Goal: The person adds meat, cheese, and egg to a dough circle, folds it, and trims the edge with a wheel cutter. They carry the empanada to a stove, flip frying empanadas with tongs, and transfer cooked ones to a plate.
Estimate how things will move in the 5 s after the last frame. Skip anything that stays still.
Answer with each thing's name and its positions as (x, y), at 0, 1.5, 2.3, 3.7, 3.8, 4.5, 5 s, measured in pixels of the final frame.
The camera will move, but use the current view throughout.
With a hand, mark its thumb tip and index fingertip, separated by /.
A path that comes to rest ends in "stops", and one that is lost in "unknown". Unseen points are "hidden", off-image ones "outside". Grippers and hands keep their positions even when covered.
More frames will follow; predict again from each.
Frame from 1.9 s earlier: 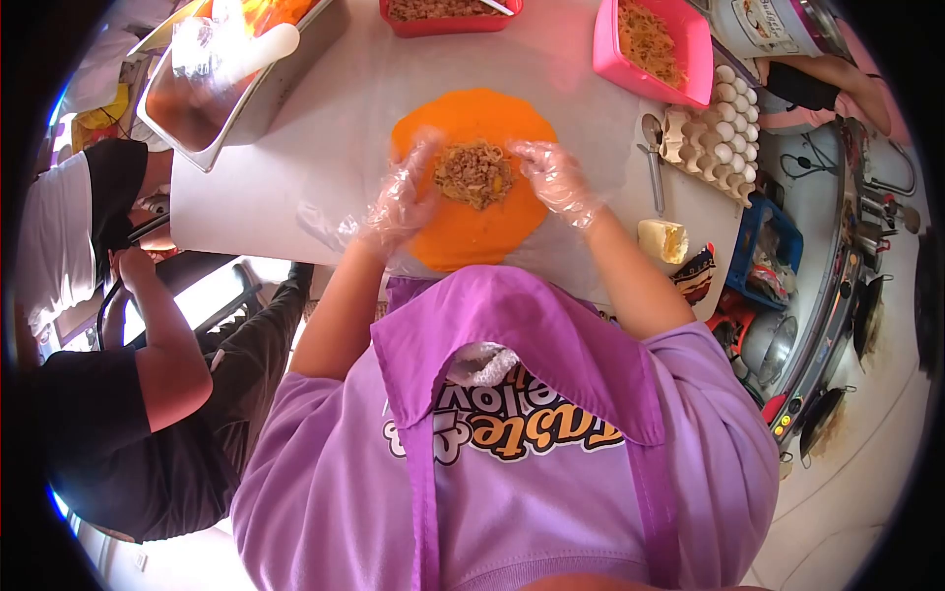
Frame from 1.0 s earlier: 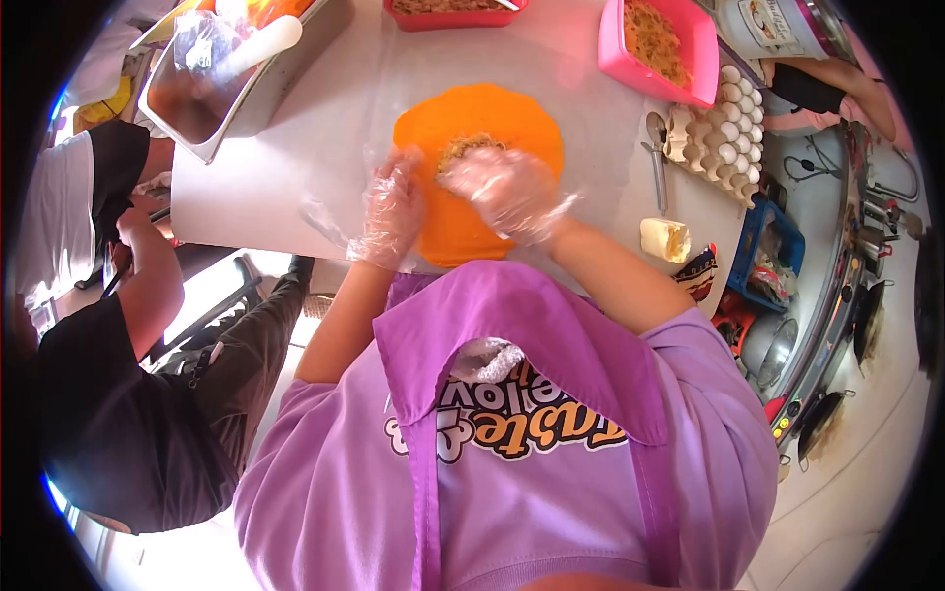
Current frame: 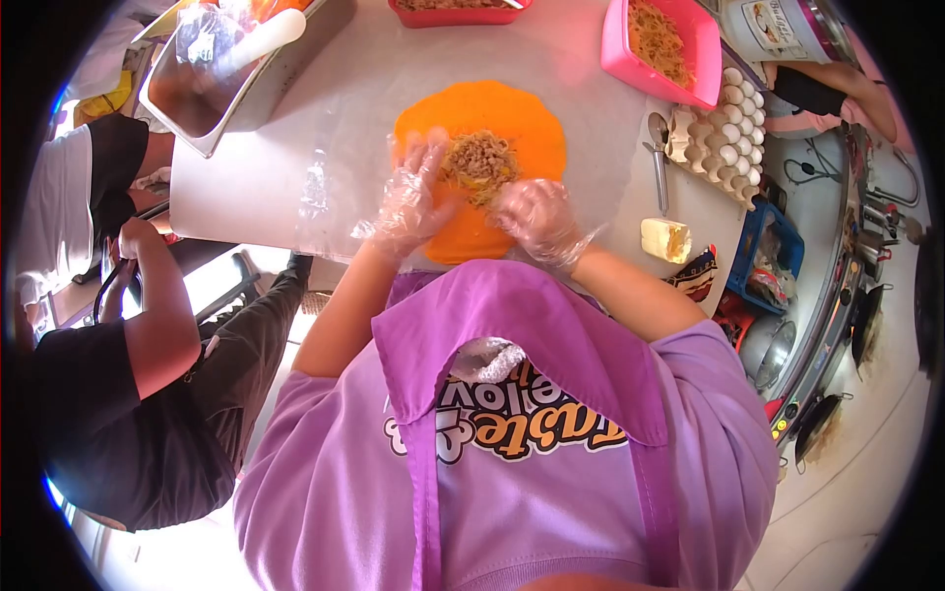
left hand: (451, 192)/(446, 137) (484, 199)/(466, 127) (485, 200)/(471, 134) (466, 192)/(466, 134) (466, 193)/(469, 136) (443, 205)/(423, 122) (473, 202)/(439, 113)
right hand: (500, 225)/(498, 204) (505, 195)/(498, 141) (492, 144)/(468, 140) (505, 153)/(500, 138) (498, 156)/(492, 144) (510, 209)/(519, 151) (485, 205)/(509, 124)

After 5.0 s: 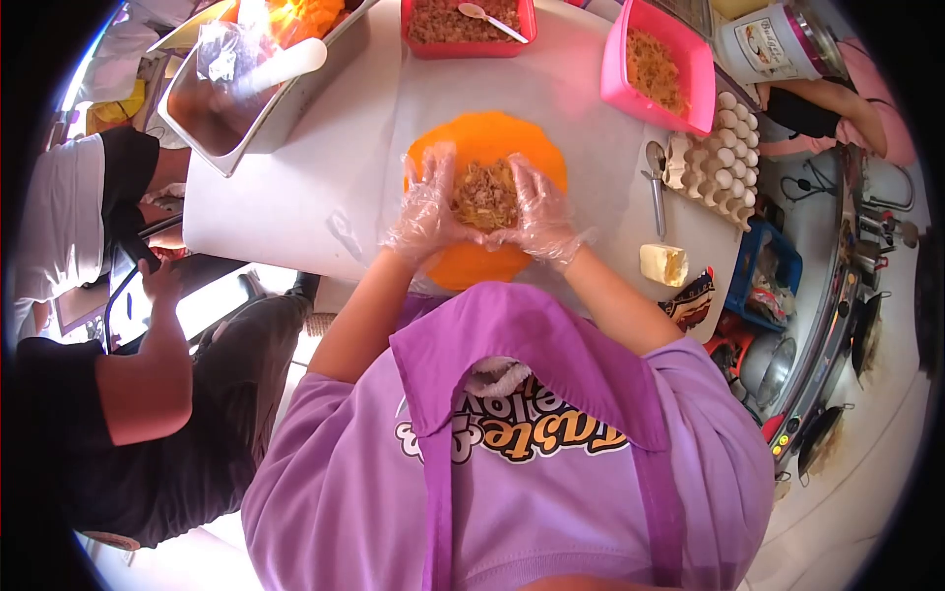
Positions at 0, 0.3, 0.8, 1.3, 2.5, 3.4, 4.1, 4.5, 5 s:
left hand: (481, 231)/(450, 145) (497, 222)/(462, 149) (451, 179)/(451, 168) (440, 210)/(441, 199) (438, 219)/(433, 201) (434, 239)/(444, 225) (428, 261)/(437, 247) (424, 265)/(433, 247) (417, 267)/(425, 250)
right hand: (491, 234)/(515, 156) (480, 220)/(502, 148) (521, 192)/(511, 178) (488, 223)/(484, 219) (643, 244)/(646, 230) (650, 312)/(676, 303) (527, 185)/(491, 169) (526, 191)/(505, 173) (515, 168)/(509, 157)

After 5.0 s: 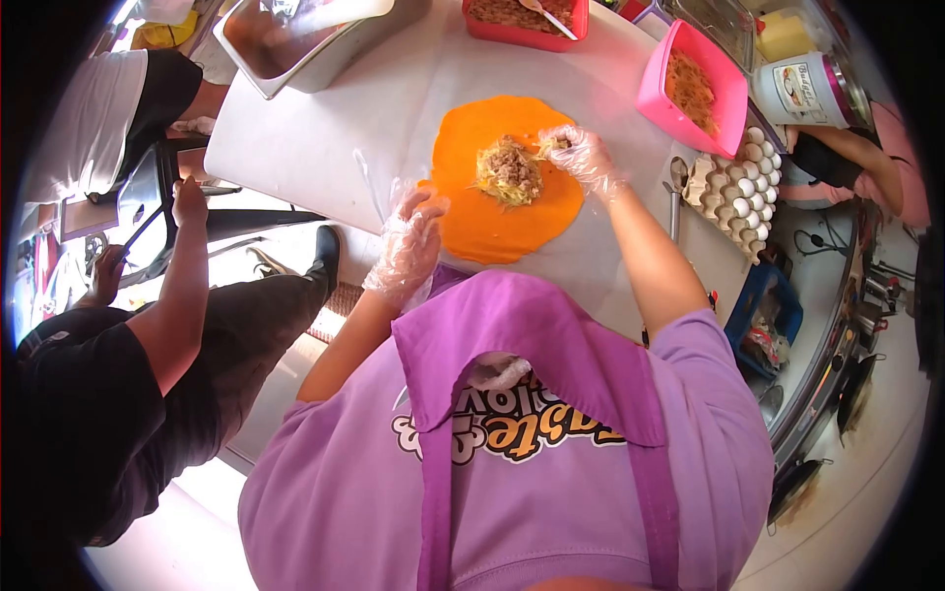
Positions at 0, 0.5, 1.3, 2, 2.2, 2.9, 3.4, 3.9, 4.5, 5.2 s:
left hand: (431, 224)/(444, 207) (450, 224)/(451, 176) (485, 231)/(461, 168) (446, 215)/(424, 149) (433, 217)/(410, 161) (402, 217)/(432, 182) (416, 268)/(437, 217) (418, 262)/(451, 238) (419, 247)/(440, 238) (378, 212)/(397, 205)
right hand: (544, 152)/(540, 141) (491, 202)/(486, 172) (553, 179)/(551, 155) (538, 142)/(535, 134) (529, 136)/(519, 126) (533, 148)/(531, 144) (497, 242)/(493, 185) (597, 181)/(594, 160) (485, 270)/(487, 225) (518, 258)/(501, 223)

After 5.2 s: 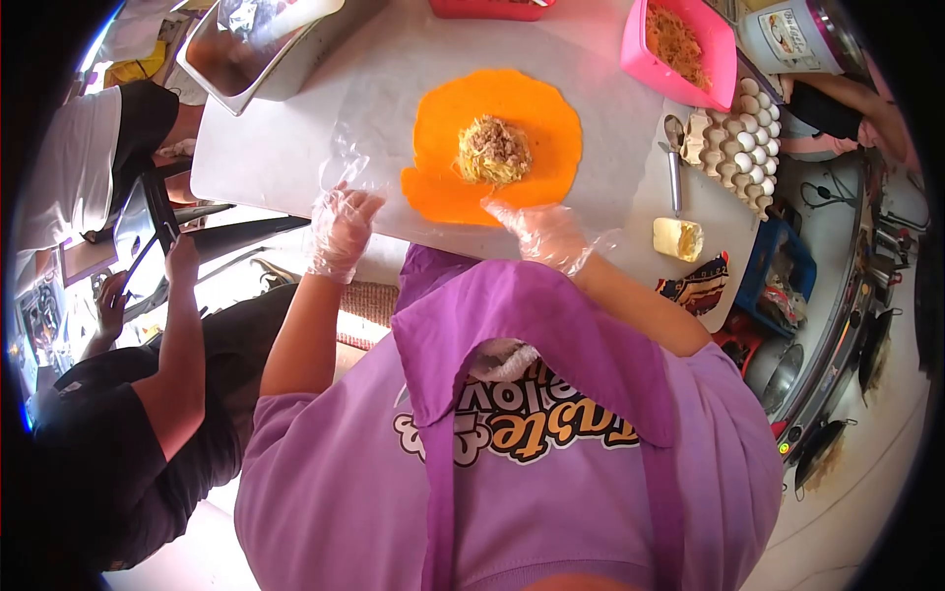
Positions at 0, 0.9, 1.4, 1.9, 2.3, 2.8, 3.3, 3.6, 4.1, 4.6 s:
orange dough circle with filling: (495, 149) (492, 144) (482, 142) (498, 148) (497, 126) (496, 123) (500, 119) stops
clear plastic sheet: (492, 146) (486, 140) (475, 135) (493, 139) (494, 121) (491, 114) (491, 105) (496, 94) (502, 98) (502, 98)
left hand: (364, 208)/(382, 198) (386, 194)/(386, 192) (380, 196)/(390, 185) (336, 178)/(361, 138) (311, 155)/(307, 127) (473, 208)/(503, 190) (501, 162)/(535, 97) (502, 141)/(533, 81) (495, 146)/(507, 78) (497, 149)/(506, 79)
right hand: (511, 237)/(490, 203) (501, 221)/(485, 196) (506, 226)/(496, 201) (505, 230)/(509, 221) (518, 179)/(524, 177) (520, 129)/(523, 119) (533, 92)/(525, 84) (534, 74)/(530, 71) (514, 107)/(526, 79) (514, 114)/(531, 78)

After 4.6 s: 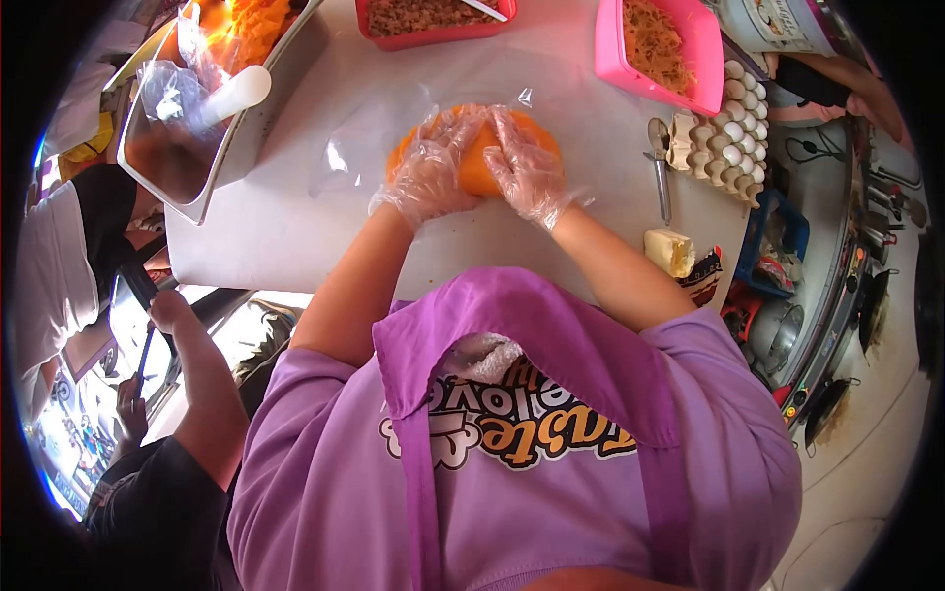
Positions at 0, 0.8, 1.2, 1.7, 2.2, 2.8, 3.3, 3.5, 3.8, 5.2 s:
clear plastic sheet: (472, 134) (472, 134) (472, 134) (472, 134) (461, 154) (452, 157) (463, 188) (473, 223) (485, 194) (483, 187)
left hand: (477, 195)/(474, 116) (500, 201)/(508, 152) (494, 184)/(487, 137) (456, 167)/(445, 133) (502, 207)/(516, 159) (499, 199)/(513, 150) (476, 241)/(482, 207) (419, 287)/(435, 232) (414, 308)/(428, 282) (492, 139)/(497, 102)
right hand: (489, 158)/(501, 112) (494, 156)/(501, 104) (495, 154)/(509, 101) (527, 146)/(539, 100) (513, 111)/(510, 103) (503, 116)/(505, 112) (545, 183)/(535, 173) (551, 287)/(533, 268) (534, 308)/(512, 274) (534, 126)/(525, 98)

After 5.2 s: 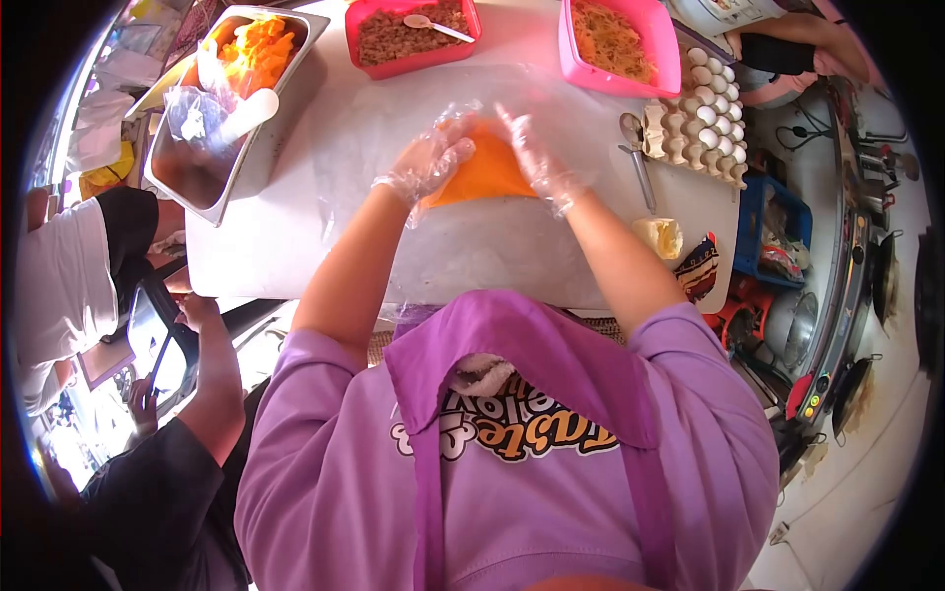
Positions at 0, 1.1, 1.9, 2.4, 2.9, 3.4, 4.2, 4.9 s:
metal wheel cutter: (638, 158) (638, 158) (636, 151) (635, 153) (607, 169) (567, 206) (550, 201) (522, 145)
left hand: (468, 144)/(472, 113) (443, 142)/(448, 118) (474, 155)/(483, 116) (482, 155)/(495, 125) (479, 144)/(487, 110) (521, 276)/(551, 252) (522, 280)/(550, 262) (524, 284)/(551, 263)
right hand: (506, 130)/(499, 109) (501, 138)/(475, 114) (640, 174)/(652, 143) (623, 165)/(643, 151) (594, 175)/(591, 176) (564, 199)/(571, 179) (543, 192)/(553, 182) (517, 139)/(522, 129)

